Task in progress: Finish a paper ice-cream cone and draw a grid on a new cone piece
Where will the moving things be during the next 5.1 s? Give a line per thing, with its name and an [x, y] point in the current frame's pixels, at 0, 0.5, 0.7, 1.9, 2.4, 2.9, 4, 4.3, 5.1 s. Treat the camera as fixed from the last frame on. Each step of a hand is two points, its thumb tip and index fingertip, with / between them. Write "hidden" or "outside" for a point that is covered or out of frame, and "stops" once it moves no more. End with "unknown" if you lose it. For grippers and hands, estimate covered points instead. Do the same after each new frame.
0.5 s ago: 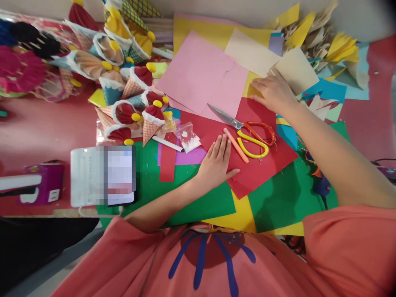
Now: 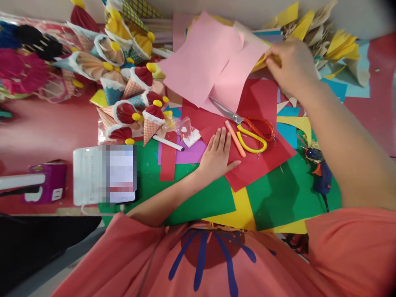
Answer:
yellow paper sheet: [260, 58] [305, 41] [233, 71] [223, 171] [226, 172] [247, 168] [240, 148] [250, 157] [244, 159]
red paper sheet: [254, 157] [251, 129] [239, 144] [239, 121] stops
left hand: [240, 161]/[229, 133] [241, 130]/[229, 107] [213, 115]/[223, 107] [219, 167]/[223, 149] [221, 168]/[222, 148] [215, 172]/[224, 160] [188, 146]/[187, 148] [198, 165]/[195, 145] [205, 178]/[207, 164]
right hand: [266, 61]/[264, 61] [311, 69]/[300, 50] [255, 147]/[242, 133] [247, 174]/[240, 164] [252, 163]/[249, 155] [271, 150]/[262, 146] [289, 147]/[281, 142] [310, 136]/[300, 135] [232, 194]/[221, 181]

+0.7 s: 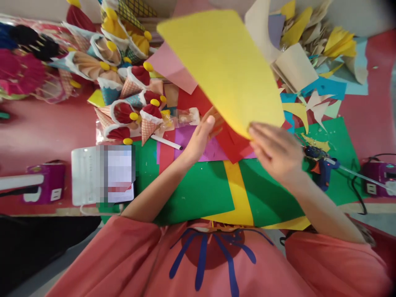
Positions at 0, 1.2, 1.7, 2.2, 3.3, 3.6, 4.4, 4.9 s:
yellow paper sheet: [226, 68] [220, 170] [223, 171] [244, 166] [236, 146] [247, 154] [241, 156] [243, 161]
red paper sheet: [235, 142] [235, 119] stops
left hand: [210, 113]/[221, 106] [217, 166]/[221, 148] [219, 166]/[220, 147] [213, 171]/[222, 159] [185, 145]/[184, 147] [196, 164]/[193, 144] [203, 177]/[205, 163] [195, 185]/[199, 169]
right hand: [252, 145]/[238, 131] [245, 172]/[238, 162] [250, 161]/[247, 154] [269, 148]/[260, 144] [286, 144]/[278, 140] [307, 133]/[296, 133] [230, 192]/[219, 180] [240, 188]/[235, 189]

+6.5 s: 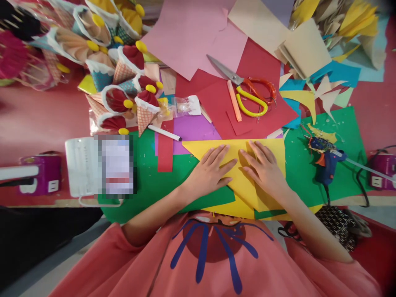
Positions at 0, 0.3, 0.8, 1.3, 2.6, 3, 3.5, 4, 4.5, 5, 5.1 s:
left hand: [231, 178]/[235, 160] [229, 178]/[234, 157] [233, 179]/[237, 156] [235, 177]/[239, 156] [236, 175]/[239, 154] [237, 176]/[239, 154] [236, 175]/[240, 155] [236, 175]/[240, 154] [233, 172]/[237, 154] [207, 171]/[209, 152] [204, 171]/[206, 153]
right hand: [242, 167]/[239, 151] [242, 168]/[240, 151] [244, 167]/[242, 149] [247, 166]/[244, 149] [251, 163]/[246, 148] [251, 163]/[248, 146] [250, 163]/[247, 148] [248, 163]/[247, 148] [237, 167]/[235, 148] unknown

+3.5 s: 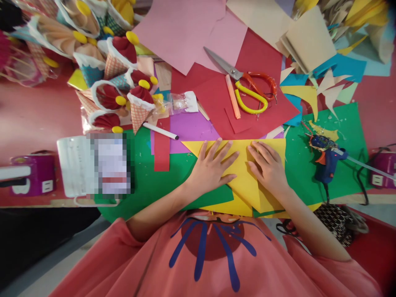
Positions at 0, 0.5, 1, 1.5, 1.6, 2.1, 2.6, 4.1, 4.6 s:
left hand: [235, 174]/[238, 153] [235, 174]/[239, 153] [232, 171]/[236, 152] [205, 170]/[207, 151] [202, 170]/[204, 151] [197, 170]/[197, 148] [194, 171]/[195, 149] stops
right hand: [249, 162]/[246, 146] [246, 161]/[246, 146] [236, 165]/[234, 147] unknown

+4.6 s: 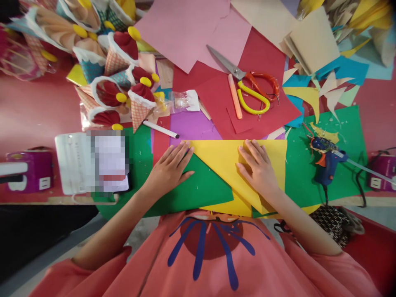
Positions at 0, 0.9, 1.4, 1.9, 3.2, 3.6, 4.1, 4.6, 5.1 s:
yellow paper sheet: [246, 167] [245, 170] [246, 168] [246, 168] [239, 147] [239, 146] [240, 146] [244, 172] [244, 172]
red paper sheet: [243, 106] [243, 106] [243, 106] [243, 106] [243, 106] [243, 106] [243, 106] [246, 107] [244, 88]
small bag of white beads: [186, 101] [186, 101] [186, 101] [186, 101] [186, 101] [186, 101] [186, 101] [186, 101] [174, 83]
left hand: [193, 170]/[195, 147] [205, 179]/[211, 163] [206, 182]/[218, 169] [190, 168]/[195, 150] [197, 167]/[202, 151] [196, 166]/[202, 151] [198, 168]/[201, 153] [200, 138]/[202, 129] [192, 111]/[195, 97]
right hand: [239, 163]/[238, 148] [239, 163]/[237, 147] [229, 182]/[221, 174] [226, 186]/[218, 176] [237, 179]/[229, 170] [255, 189]/[246, 177] [261, 192]/[258, 189] [210, 116]/[209, 92] [247, 98]/[243, 69]

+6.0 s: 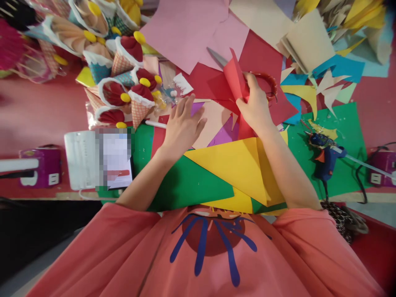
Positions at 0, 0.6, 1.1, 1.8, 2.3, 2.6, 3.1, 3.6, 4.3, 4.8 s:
yellow paper sheet: [241, 166] [241, 166] [247, 173] [264, 68] [239, 66] [238, 53] [235, 58] stops
red paper sheet: [239, 87] [239, 106] [247, 115] stops
beige fan-shaped paper piece: [209, 122] [191, 115] [191, 116] [176, 107] [179, 100] [172, 98] [204, 113] [219, 131] [220, 130] [219, 142]
left hand: [204, 119]/[206, 110] [208, 141]/[207, 133] [212, 147]/[213, 136] [166, 119]/[158, 105] [182, 126]/[164, 101] [178, 123]/[155, 99] [202, 137]/[190, 108] [211, 125]/[208, 113] [222, 140]/[222, 126] [216, 142]/[223, 139]
right hand: [240, 98]/[237, 71] [234, 83]/[231, 79] [249, 144]/[249, 146] [304, 44]/[291, 32] [230, 118]/[220, 104] [230, 83]/[222, 83] [217, 112]/[218, 91] [236, 122]/[238, 104] [228, 130]/[226, 134] [237, 123]/[234, 123]

